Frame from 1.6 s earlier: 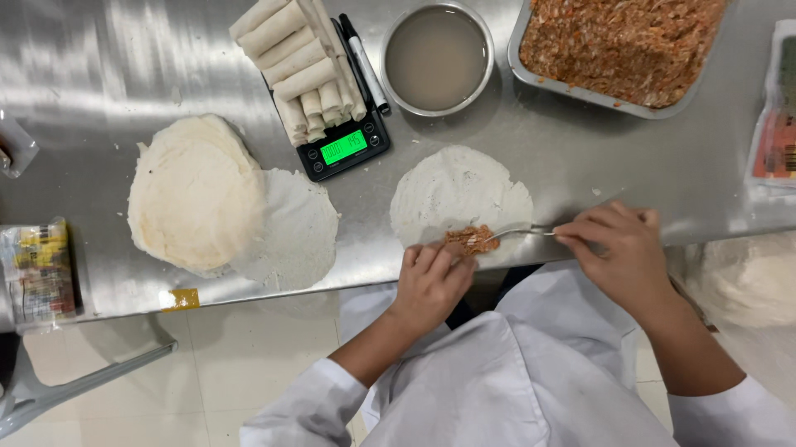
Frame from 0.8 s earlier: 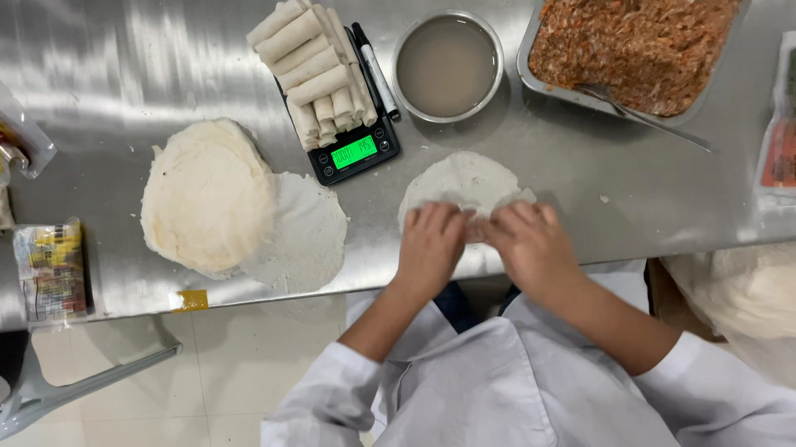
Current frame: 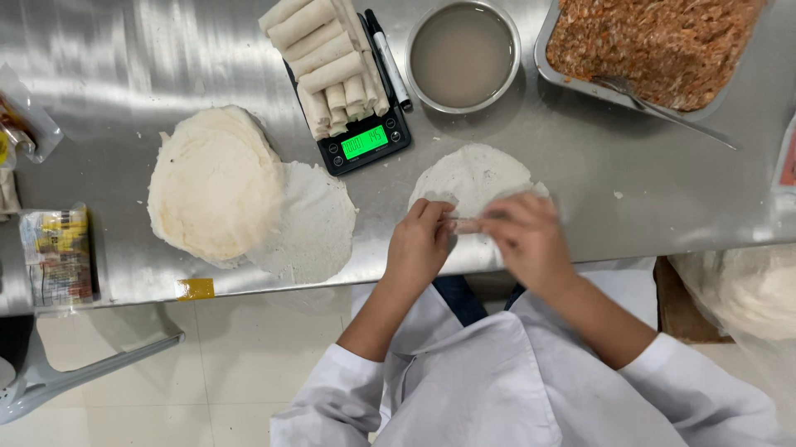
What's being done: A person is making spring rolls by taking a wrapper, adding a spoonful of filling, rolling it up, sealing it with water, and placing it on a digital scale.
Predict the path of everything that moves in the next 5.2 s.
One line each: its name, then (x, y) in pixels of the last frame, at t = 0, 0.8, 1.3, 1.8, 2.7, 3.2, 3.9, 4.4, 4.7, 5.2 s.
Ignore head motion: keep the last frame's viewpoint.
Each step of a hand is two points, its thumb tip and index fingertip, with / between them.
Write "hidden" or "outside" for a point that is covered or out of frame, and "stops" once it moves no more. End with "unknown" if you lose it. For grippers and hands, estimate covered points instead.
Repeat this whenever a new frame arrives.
spring roll wrapper: (478, 196) (496, 195) (481, 193) (480, 184) (470, 203) (476, 210) (476, 210) (483, 206) (475, 206) (474, 189)
left hand: (449, 226)/(448, 211) (472, 226)/(501, 219) (464, 228)/(473, 228) (463, 205)/(471, 203) (480, 236)/(485, 225) (468, 240)/(480, 219) (471, 225)/(481, 214) (475, 228)/(478, 213) (460, 214)/(458, 205) (459, 190)/(458, 186)
right hand: (484, 228)/(480, 224) (535, 228)/(530, 216) (494, 229)/(483, 225) (498, 198)/(494, 199) (489, 205)/(487, 205) (544, 143)/(478, 107) (502, 189)/(459, 185) (526, 208)/(495, 200) (489, 212)/(488, 207) (487, 183)/(486, 181)

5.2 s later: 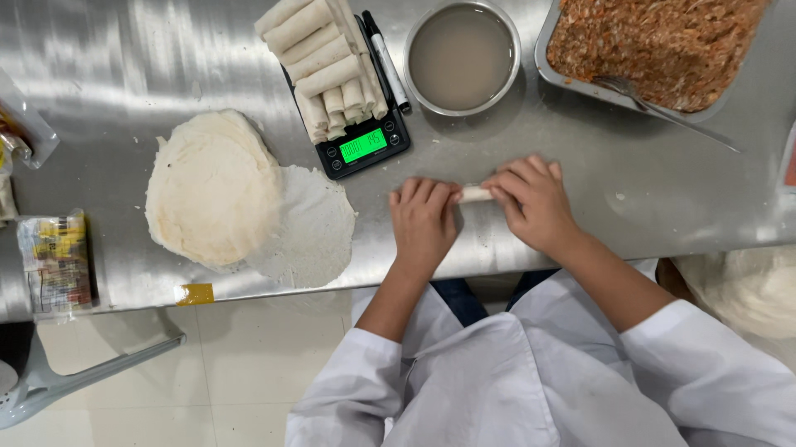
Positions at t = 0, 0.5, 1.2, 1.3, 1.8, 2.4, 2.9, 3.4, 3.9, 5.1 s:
metal fork: (665, 115) (665, 115) (665, 115) (665, 115) (665, 115) (665, 115) (665, 115) (665, 115) (653, 52) (673, 99)
spring roll wrapper: (475, 194) (474, 185) (441, 238) (445, 230) (365, 124) hidden hidden hidden hidden hidden
spring roll wrapper: (306, 227) (306, 227) (306, 227) (306, 227) (306, 227) (309, 218) (455, 235) (476, 215) stops
left hand: (460, 195)/(459, 191) (463, 197)/(459, 171) (457, 241)/(440, 203) (451, 245)/(427, 203) (378, 140)/(361, 132) (332, 188)/(324, 171) (397, 229)/(407, 228) (436, 231)/(428, 199) (531, 239)/(517, 191) (479, 265)/(478, 264)
right hand: (487, 188)/(487, 186) (491, 187)/(484, 173) (460, 234)/(450, 229) (467, 228)/(456, 220) (495, 217)/(489, 206) (499, 215)/(488, 208) (497, 224)/(508, 188) (681, 151)/(694, 130) (715, 84)/(672, 61) (609, 198)/(611, 204)

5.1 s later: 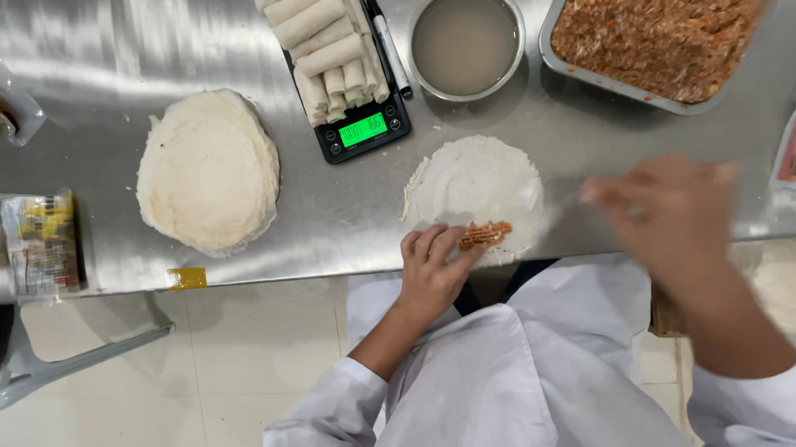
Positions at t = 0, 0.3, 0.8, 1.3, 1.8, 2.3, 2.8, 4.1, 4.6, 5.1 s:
spring roll wrapper: (474, 201) (487, 186) (473, 187) (476, 184) (491, 181) (475, 179) (473, 171) (472, 191) (473, 195) (478, 187)
left hand: (478, 251)/(477, 251) (477, 206)/(471, 181) (453, 227)/(455, 211) (437, 231)/(447, 219) (470, 219)/(501, 210) (461, 225)/(470, 208) (463, 204)/(470, 195) (470, 233)/(479, 203) (468, 212)/(480, 198) (468, 215)/(476, 197)
right hand: (610, 186)/(612, 192) (598, 133)/(584, 131) (505, 217)/(501, 211) (476, 213)/(460, 213) (521, 220)/(517, 210) (488, 219)/(478, 215) (490, 196)/(479, 192) (523, 179)/(478, 170) (504, 175)/(461, 178) (494, 207)/(485, 206)

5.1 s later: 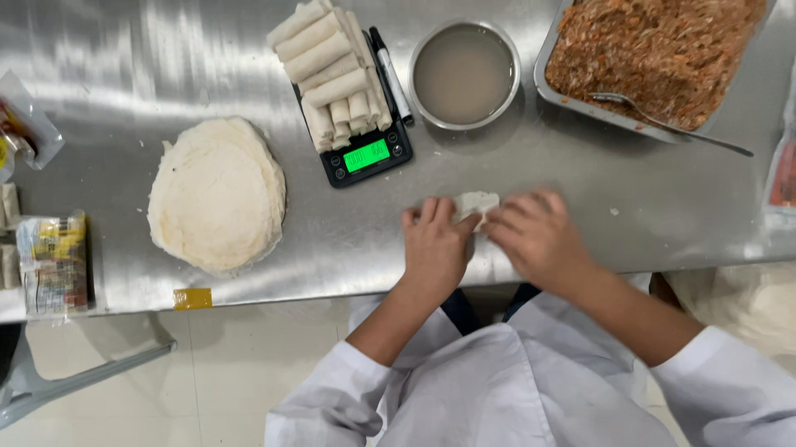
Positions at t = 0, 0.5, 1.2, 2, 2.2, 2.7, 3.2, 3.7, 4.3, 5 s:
spring roll wrapper: (478, 210) (469, 203) (393, 126) hidden hidden hidden hidden hidden hidden hidden
wide bunch of wrappers: (216, 195) (216, 195) (216, 195) (216, 195) (216, 195) (213, 196) (213, 198) (214, 197) (181, 209) (567, 265)
left hand: (468, 236)/(475, 219) (454, 214)/(462, 205) (364, 146)/(368, 130) (266, 197)/(234, 191) (257, 209)/(242, 197) (243, 214)/(241, 212) (237, 207)/(234, 206) (254, 192)/(248, 196) (150, 217)/(158, 215) (456, 319)/(466, 314)
right hand: (493, 230)/(484, 228) (489, 203)/(484, 198) (499, 235)/(505, 203) (496, 226)/(497, 211) (497, 227)/(498, 212) (499, 228)/(500, 215) (498, 230)/(500, 216) (500, 230)/(501, 216) (499, 231)/(499, 217) (601, 274)/(609, 326)

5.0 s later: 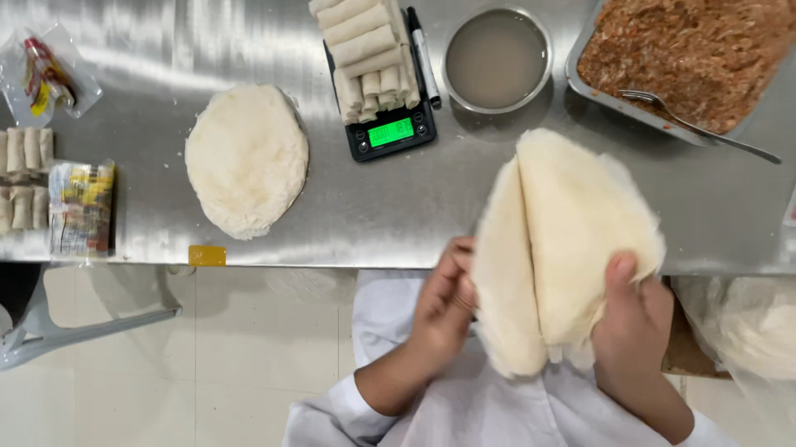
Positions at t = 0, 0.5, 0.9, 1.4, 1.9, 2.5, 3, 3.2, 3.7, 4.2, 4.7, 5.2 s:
spring roll wrapper: hidden hidden hidden hidden hidden hidden hidden hidden hidden (509, 239) (506, 212) (505, 208)
wide bunch of wrappers: (582, 242) (581, 216) (537, 225) (510, 197) (524, 199) (525, 210) (523, 225) (514, 223) (515, 233) (470, 240) (308, 198) (307, 201)
small bunch of wrappers: (504, 273) (380, 226) (236, 182) stops
left hand: (468, 279)/(477, 278) (330, 235)/(324, 228) (363, 230)/(392, 223) (448, 227)/(438, 204) (462, 247)/(466, 247) (477, 243)/(469, 236) (476, 248)/(458, 200) (457, 247)/(462, 211) (460, 243)/(471, 206) (420, 220)/(424, 217) (291, 192)/(262, 184) (519, 217)/(515, 181)
right hand: (614, 256)/(616, 309) (659, 213)/(631, 207) (563, 238)/(576, 207) (545, 248)/(537, 225) (482, 254)/(480, 240) (500, 239)/(516, 225) (497, 259)/(479, 240) (515, 251)/(493, 223) (497, 240)/(482, 229) (497, 200)/(500, 197) (568, 206)/(571, 195) (631, 189)/(625, 177)

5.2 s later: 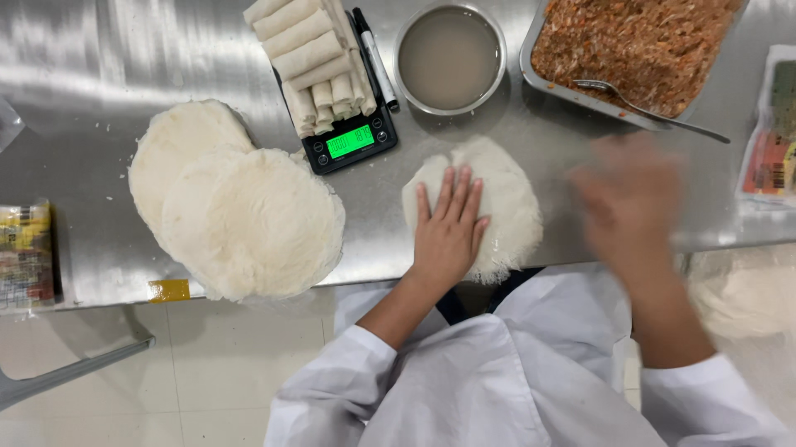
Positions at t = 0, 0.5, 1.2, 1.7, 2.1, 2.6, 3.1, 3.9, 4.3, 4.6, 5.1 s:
metal fork: (652, 114) (635, 103) (655, 109) (501, 232) (565, 181) (652, 113) stops
spring roll wrapper: (474, 209) (469, 209) (469, 209) (469, 209) (469, 209) (465, 190) (461, 194) (477, 187) (480, 188) (463, 187) (460, 186)
left hand: (488, 218)/(480, 181) (522, 225)/(508, 182) (485, 252)/(508, 219) (461, 265)/(463, 260) (459, 259)/(459, 256) (471, 234)/(466, 223) (455, 235)/(454, 219) (450, 234)/(462, 219) (454, 228)/(490, 219) (447, 233)/(462, 236) (450, 226)/(458, 205)
right hand: (593, 180)/(586, 169) (677, 126)/(651, 101) (677, 113)/(667, 111) (528, 234)/(525, 237) (598, 186)/(593, 191) (484, 233)/(476, 225) (481, 227)/(478, 224) (470, 227)/(454, 228) (512, 226)/(506, 218) (485, 224)/(473, 215) (484, 219)/(470, 217)

